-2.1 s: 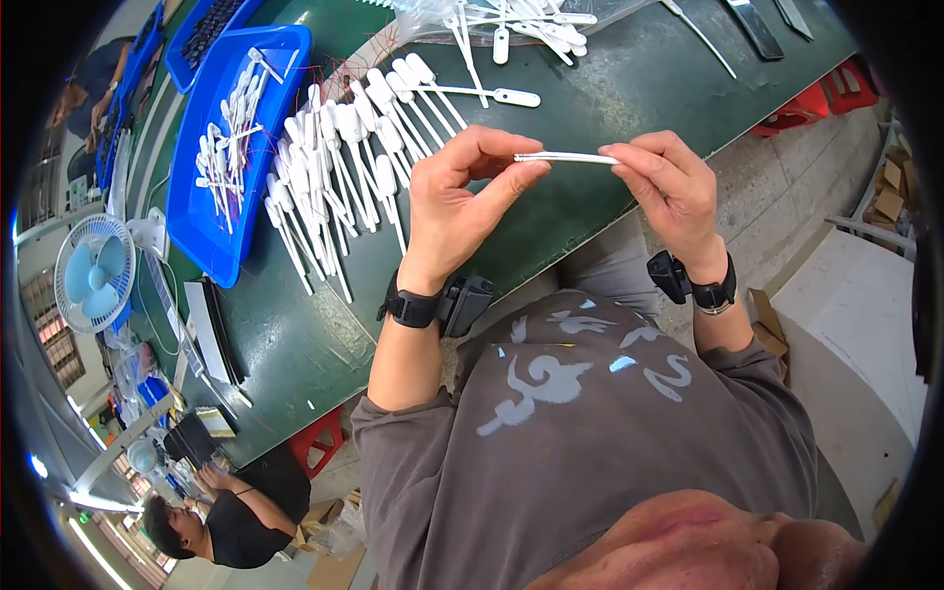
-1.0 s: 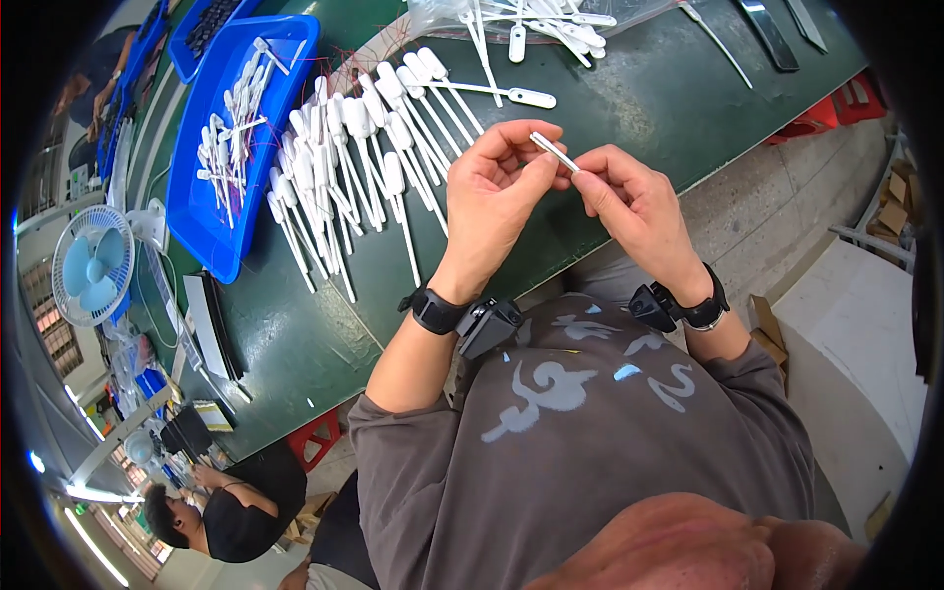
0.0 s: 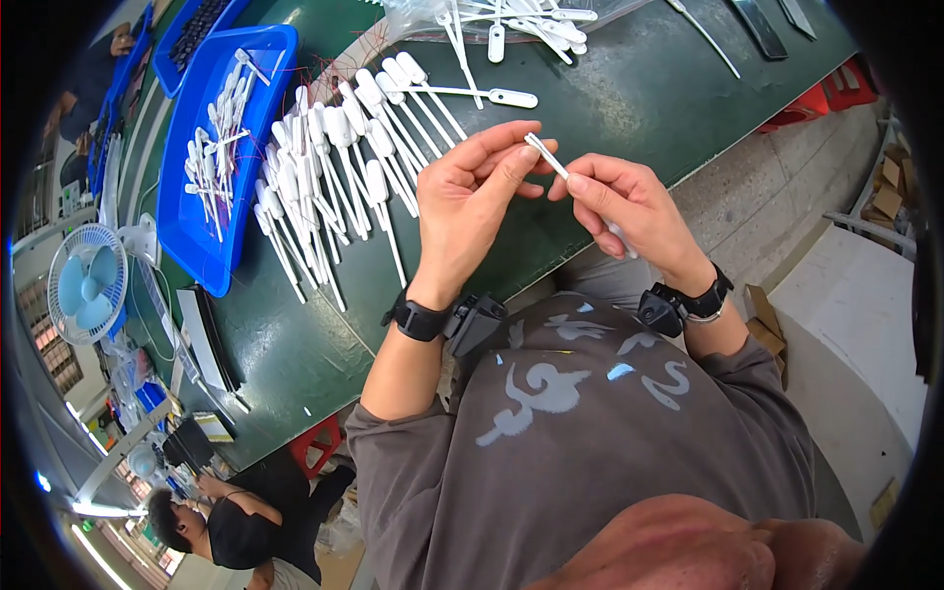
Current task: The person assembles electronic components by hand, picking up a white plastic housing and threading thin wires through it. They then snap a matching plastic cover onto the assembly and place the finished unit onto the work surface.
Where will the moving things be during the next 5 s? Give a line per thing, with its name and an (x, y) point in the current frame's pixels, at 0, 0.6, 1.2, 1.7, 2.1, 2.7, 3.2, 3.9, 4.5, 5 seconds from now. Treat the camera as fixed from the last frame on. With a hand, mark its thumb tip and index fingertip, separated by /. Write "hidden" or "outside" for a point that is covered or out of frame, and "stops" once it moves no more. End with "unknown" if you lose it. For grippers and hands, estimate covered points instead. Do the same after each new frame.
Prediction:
white plastic wand assembly: (578, 187) (576, 184) (589, 217) (592, 176) (589, 164) (582, 196) (599, 208) (179, 180) (266, 225) hidden
left hand: (523, 149)/(527, 125) (543, 175)/(541, 165) (577, 222)/(574, 214) (536, 171)/(524, 187) (501, 146)/(511, 175) (573, 212)/(573, 187) (592, 223)/(583, 209) (190, 182)/(198, 185) (271, 228)/(266, 237) (252, 327)/(252, 326)
right hand: (574, 174)/(559, 194) (580, 193)/(572, 194) (595, 219)/(595, 202) (642, 191)/(632, 163) (661, 195)/(648, 170) (606, 206)/(600, 181) (613, 210)/(606, 189) (831, 245)/(703, 485) outside outside

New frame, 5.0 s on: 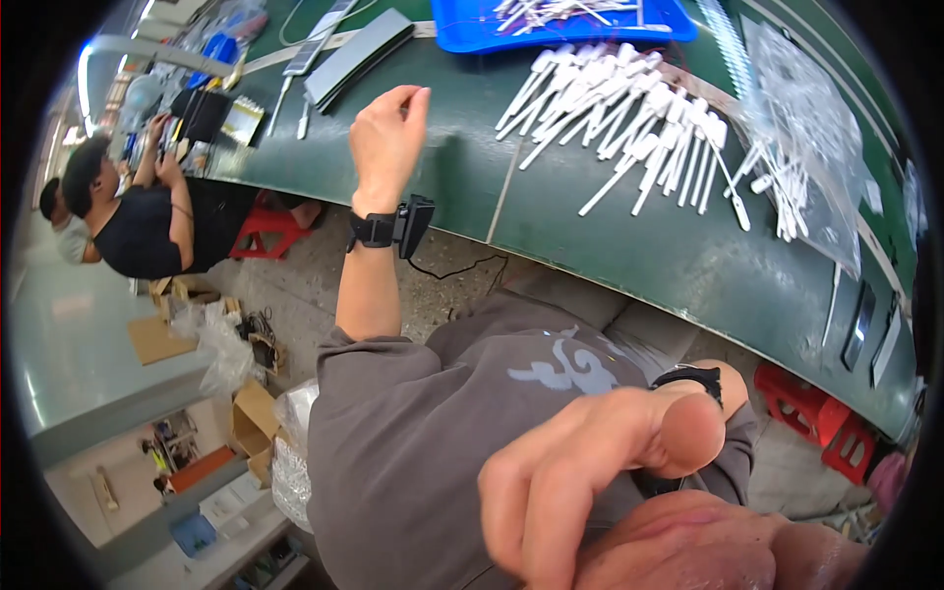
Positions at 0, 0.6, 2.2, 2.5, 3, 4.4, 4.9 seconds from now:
white long-stemmed plastic housing: (304, 121) (316, 108) (724, 297) (722, 296) (716, 300) (719, 301) (731, 308)
thin red wire: hidden hidden (733, 235) (729, 234) (724, 244) (715, 243) (734, 250)
left hand: (433, 92)/(424, 94) (319, 119)/(310, 121) (700, 252)/(708, 244) (696, 280)/(711, 272) (690, 277)/(708, 269) (669, 272)/(697, 268) (697, 255)/(714, 247)
right hand: (702, 406)/(510, 552) (667, 227)/(644, 248) (754, 308)/(761, 295) (727, 308)/(734, 293) (705, 306)/(719, 295) (705, 309)/(711, 288) (749, 316)/(759, 295)

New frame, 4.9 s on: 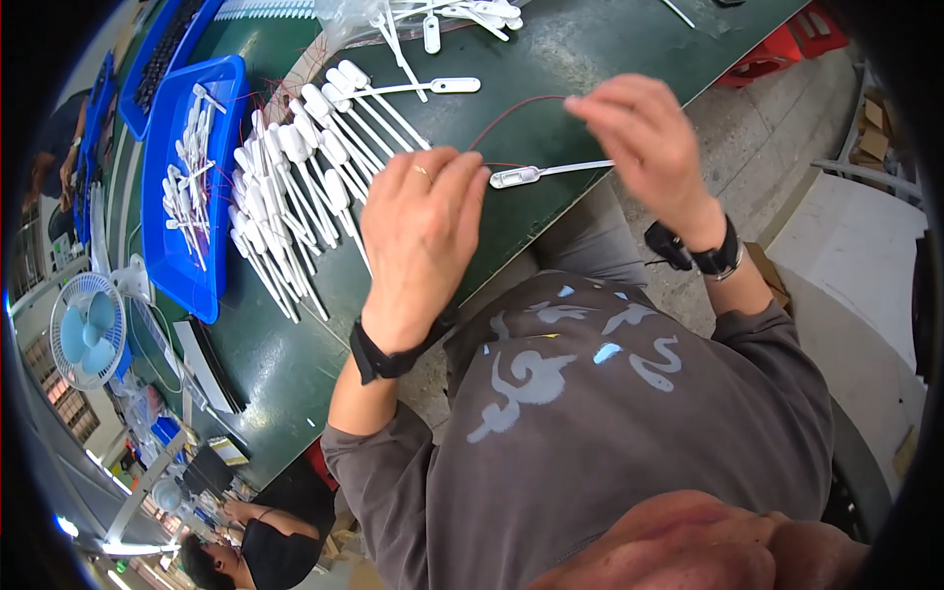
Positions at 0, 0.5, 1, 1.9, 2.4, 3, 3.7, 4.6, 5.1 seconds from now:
white long-stemmed plastic housing: (553, 170) (553, 170) (553, 170) (564, 187) (553, 169) (555, 170) (559, 171) (582, 165) (567, 169)
thin red wire: (496, 121) (511, 118) (556, 118) (550, 158) (537, 168) (539, 172) (533, 179) (471, 174) (466, 176)
left hand: (478, 179)/(476, 154) (492, 145)/(485, 134) (544, 129)/(542, 107) (534, 162)/(533, 148) (513, 186)/(512, 173) (513, 187)/(512, 175) (506, 197)/(511, 173) (570, 198)/(579, 167) (569, 196)/(576, 171)
right hand: (595, 131)/(571, 111) (590, 101)/(591, 94) (619, 110)/(618, 102) (623, 143)/(611, 130) (627, 156)/(627, 149) (629, 168)/(622, 153) (635, 171)/(620, 150) (635, 175)/(619, 151) (613, 195)/(593, 156)

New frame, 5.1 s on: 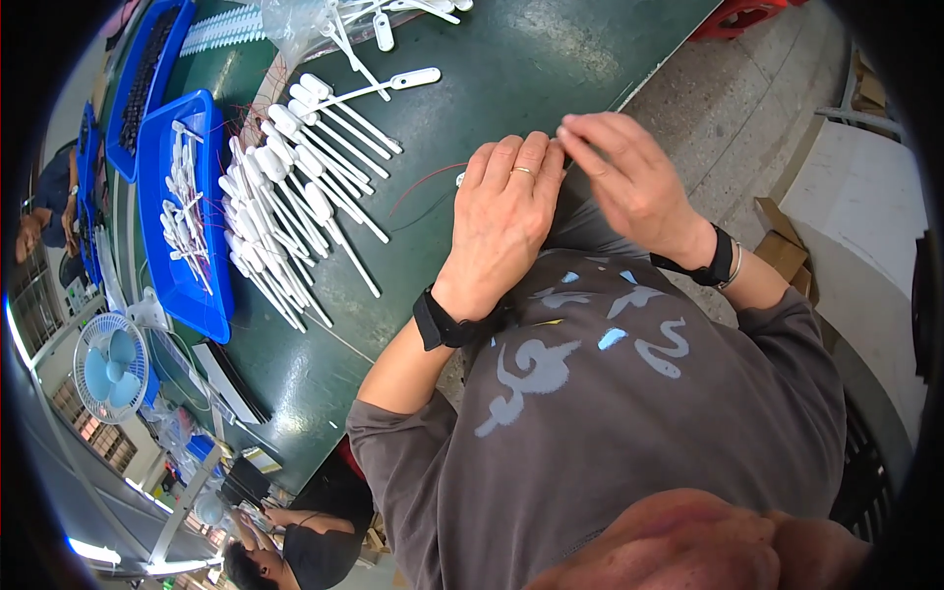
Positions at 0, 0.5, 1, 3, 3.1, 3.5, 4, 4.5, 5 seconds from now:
white long-stemmed plastic housing: (543, 147) (520, 153) (527, 154) hidden hidden (524, 155) stops
thin red wire: (443, 168) (509, 157) (508, 159) (462, 163) (470, 162) (473, 162) (471, 160) hidden hidden
left hand: (553, 174)/(556, 147) (498, 175)/(494, 157) (500, 176)/(498, 156) (456, 196)/(456, 177) (451, 184)/(452, 164) (447, 177)/(451, 160) (445, 170)/(447, 159) (484, 182)/(484, 160) (490, 186)/(492, 162)
right hand: (601, 166)/(571, 129) (586, 185)/(556, 138) (561, 199)/(520, 154) unknown

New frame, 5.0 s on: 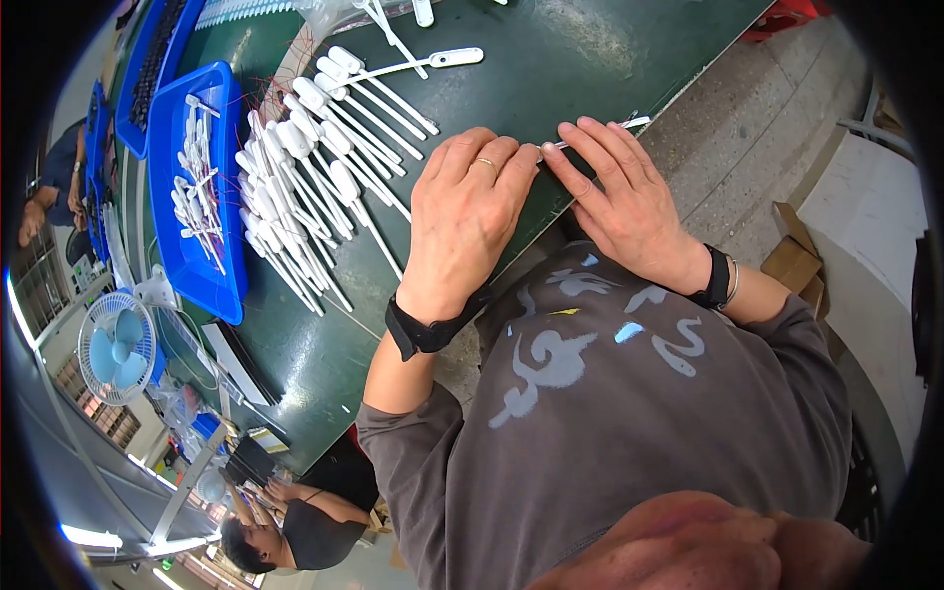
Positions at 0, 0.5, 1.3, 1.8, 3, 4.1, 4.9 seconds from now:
white long-stemmed plastic housing: (559, 145) (559, 145) (547, 149) (554, 149) (546, 140) stops
left hand: (526, 175)/(530, 152) (525, 173)/(531, 151) (527, 171)/(526, 147) (520, 171)/(519, 146) (494, 157)/(487, 139) (488, 158)/(477, 152) (499, 161)/(490, 147)

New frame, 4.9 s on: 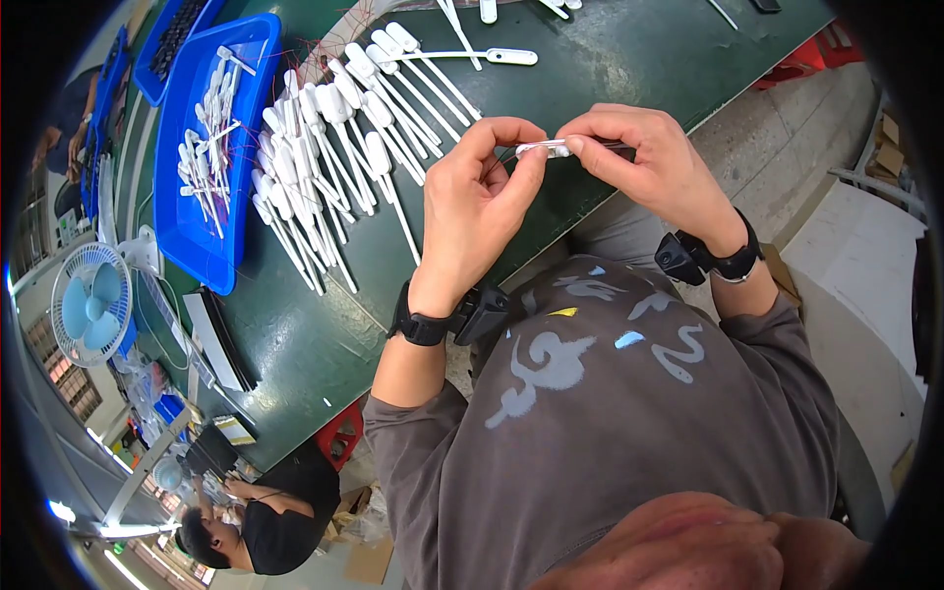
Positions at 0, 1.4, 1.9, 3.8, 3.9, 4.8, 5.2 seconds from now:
white long-stemmed plastic housing: (584, 146) (548, 140) (549, 136) (565, 149) stops
left hand: (541, 157)/(533, 144) (519, 143)/(527, 132) (520, 136)/(526, 126) (528, 146)/(523, 130) stops
right hand: (576, 148)/(567, 146) (559, 141)/(548, 125) (558, 141)/(547, 123) (553, 150)/(554, 148) (551, 150)/(552, 148) unknown

